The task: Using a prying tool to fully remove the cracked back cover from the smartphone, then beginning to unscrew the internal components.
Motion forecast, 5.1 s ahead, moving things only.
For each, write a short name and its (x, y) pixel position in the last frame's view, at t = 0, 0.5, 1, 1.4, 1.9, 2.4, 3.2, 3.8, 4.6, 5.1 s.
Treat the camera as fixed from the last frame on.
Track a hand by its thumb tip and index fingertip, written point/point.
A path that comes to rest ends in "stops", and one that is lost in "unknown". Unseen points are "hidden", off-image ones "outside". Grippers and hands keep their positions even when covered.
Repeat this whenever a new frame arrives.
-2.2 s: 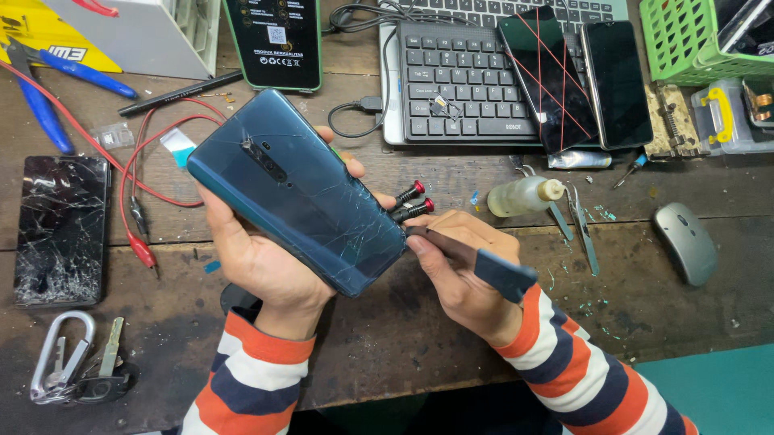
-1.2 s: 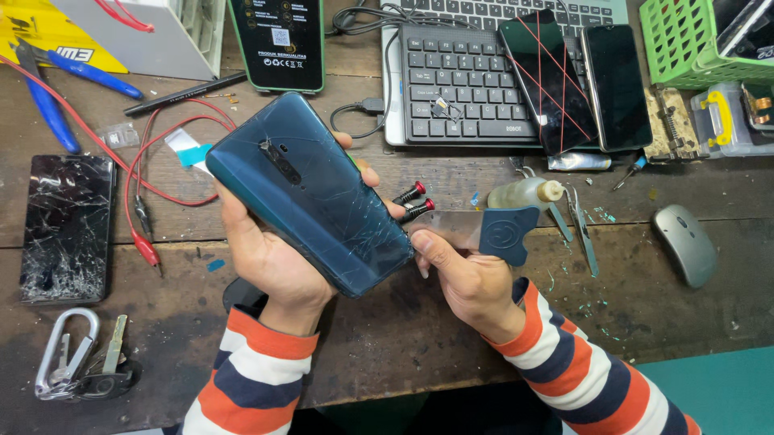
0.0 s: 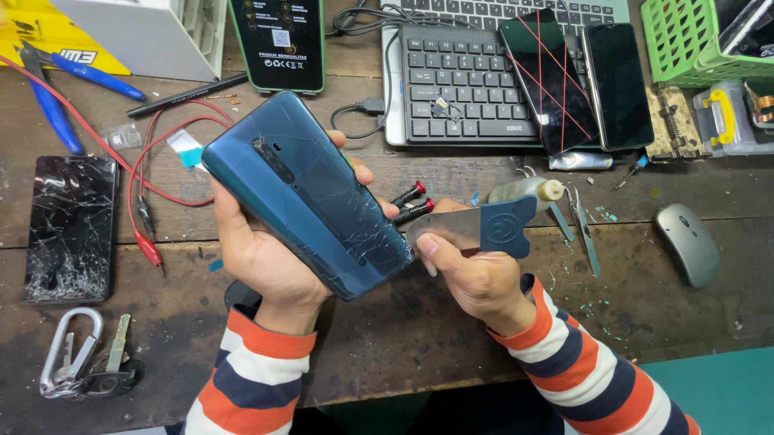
metal pry tool with blue handle: (476, 228) (498, 232) (486, 249) (488, 247) (482, 255) (483, 259) (485, 245) (483, 239) (480, 229) (476, 226)
left hand: (212, 179)/(324, 130) (207, 177)/(324, 132) (198, 187)/(307, 136) (201, 189)/(309, 134) (203, 202)/(315, 144) (212, 200)/(314, 142) (212, 197)/(323, 149) (212, 201)/(343, 156) (203, 201)/(294, 136) (205, 214)/(295, 144)
right hand: (422, 237)/(435, 265) (443, 234)/(436, 266) (423, 239)/(444, 265) (430, 239)/(421, 240) (426, 237)/(423, 232) (425, 241)/(424, 243) (428, 232)/(422, 264) (426, 231)/(420, 265) (427, 226)/(416, 251) (427, 222)/(411, 241)

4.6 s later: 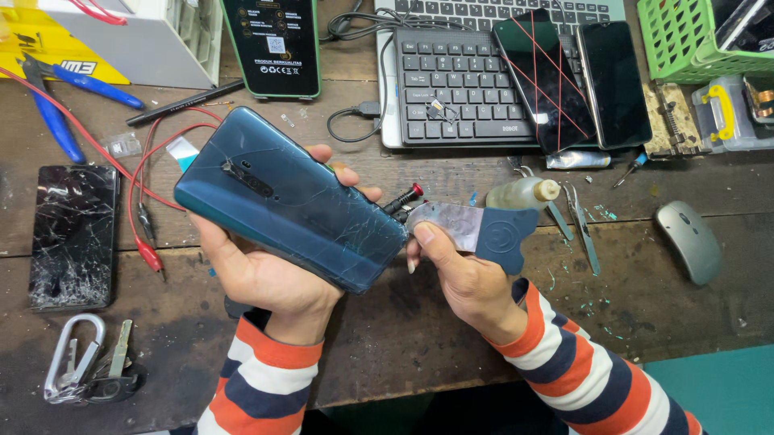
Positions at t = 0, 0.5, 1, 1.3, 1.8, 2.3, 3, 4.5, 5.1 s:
blue smartphone with cracked back cover: (290, 201) (289, 200) (287, 199) (286, 200) (289, 202) (286, 200) (283, 190) (366, 221) (366, 221)
metal pry tool with blue handle: (475, 230) (472, 226) (472, 226) (470, 229) (470, 231) (468, 231) (418, 265) (444, 315) (444, 315)
left hand: (195, 207)/(284, 140) (197, 220)/(286, 148) (197, 221)/(290, 150) (194, 225)/(282, 148) (198, 231)/(283, 151) (196, 229)/(278, 146) (194, 169)/(297, 135) (351, 193)/(354, 159) (347, 189)/(355, 156)
right hand: (422, 227)/(411, 252) (422, 223)/(407, 243) (422, 225)/(406, 231) (421, 224)/(398, 251) (422, 223)/(402, 242) (422, 223)/(401, 240) (405, 298)/(445, 312) (401, 287)/(395, 231) (410, 283)/(397, 228)

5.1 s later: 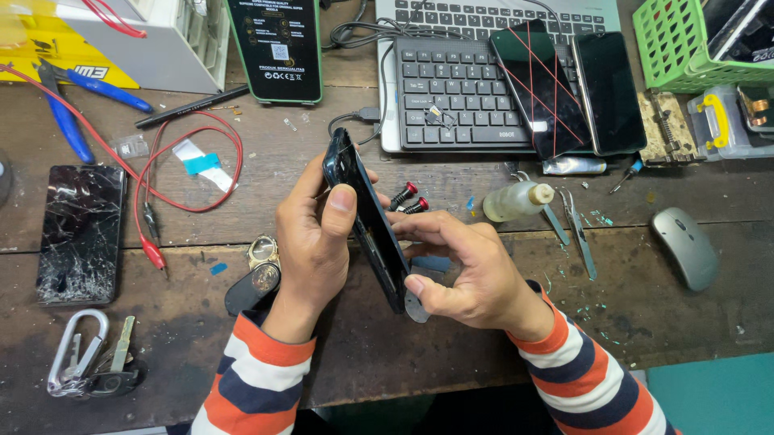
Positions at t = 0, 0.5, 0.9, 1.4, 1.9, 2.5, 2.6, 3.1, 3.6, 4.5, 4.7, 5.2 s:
blue smartphone with cracked back cover: (366, 221) (370, 203) (378, 212) (388, 248) (384, 247) (379, 251) (378, 251) (381, 253) (378, 243) (340, 210) stops
left hand: (348, 189)/(356, 158) (400, 226)/(367, 148) (422, 262)/(348, 157) (436, 297)/(357, 205) (409, 274)/(350, 205) (400, 262)/(338, 211) (390, 255)/(339, 213) (408, 281)/(343, 209) (364, 269)/(335, 200) (382, 209)/(271, 142) (383, 211)/(274, 142) (381, 217)/(275, 141)
right hand: (408, 282)/(396, 229) (415, 275)/(406, 220) (426, 259)/(420, 221) (432, 273)/(429, 229) (430, 287)/(425, 252) (423, 290)/(426, 255) (420, 287)/(424, 255) (421, 283)/(433, 257) (422, 283)/(423, 261) (419, 237)/(421, 221) (417, 252)/(423, 236) (421, 263)/(430, 242)

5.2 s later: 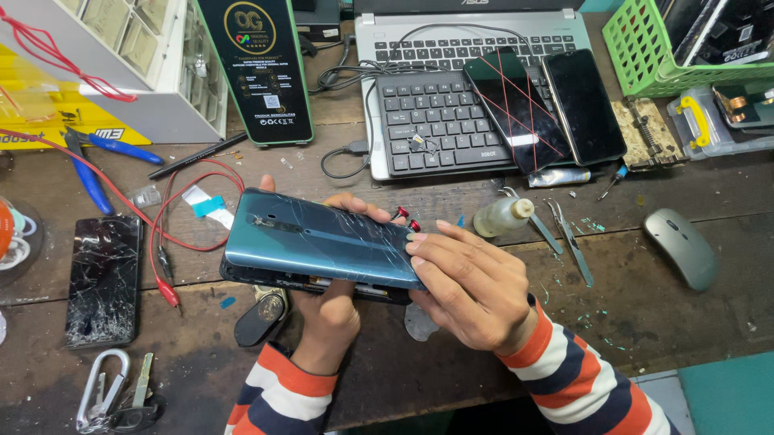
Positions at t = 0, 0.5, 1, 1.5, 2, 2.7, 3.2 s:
blue smartphone with cracked back cover: (324, 245) (327, 246) (330, 247) (346, 254) (343, 248) (351, 245) (371, 238)
left hand: (361, 246)/(264, 185) (358, 254)/(266, 184) (354, 264)/(266, 183) (372, 280)/(285, 189) (378, 251)/(293, 179) (395, 238)/(357, 193) (388, 251)/(352, 187)
right hand: (404, 284)/(410, 264) (405, 279)/(416, 265) (409, 274)/(422, 265) (427, 280)/(410, 244) (419, 264)/(416, 241) (399, 251)/(387, 238) (415, 235)/(404, 235)

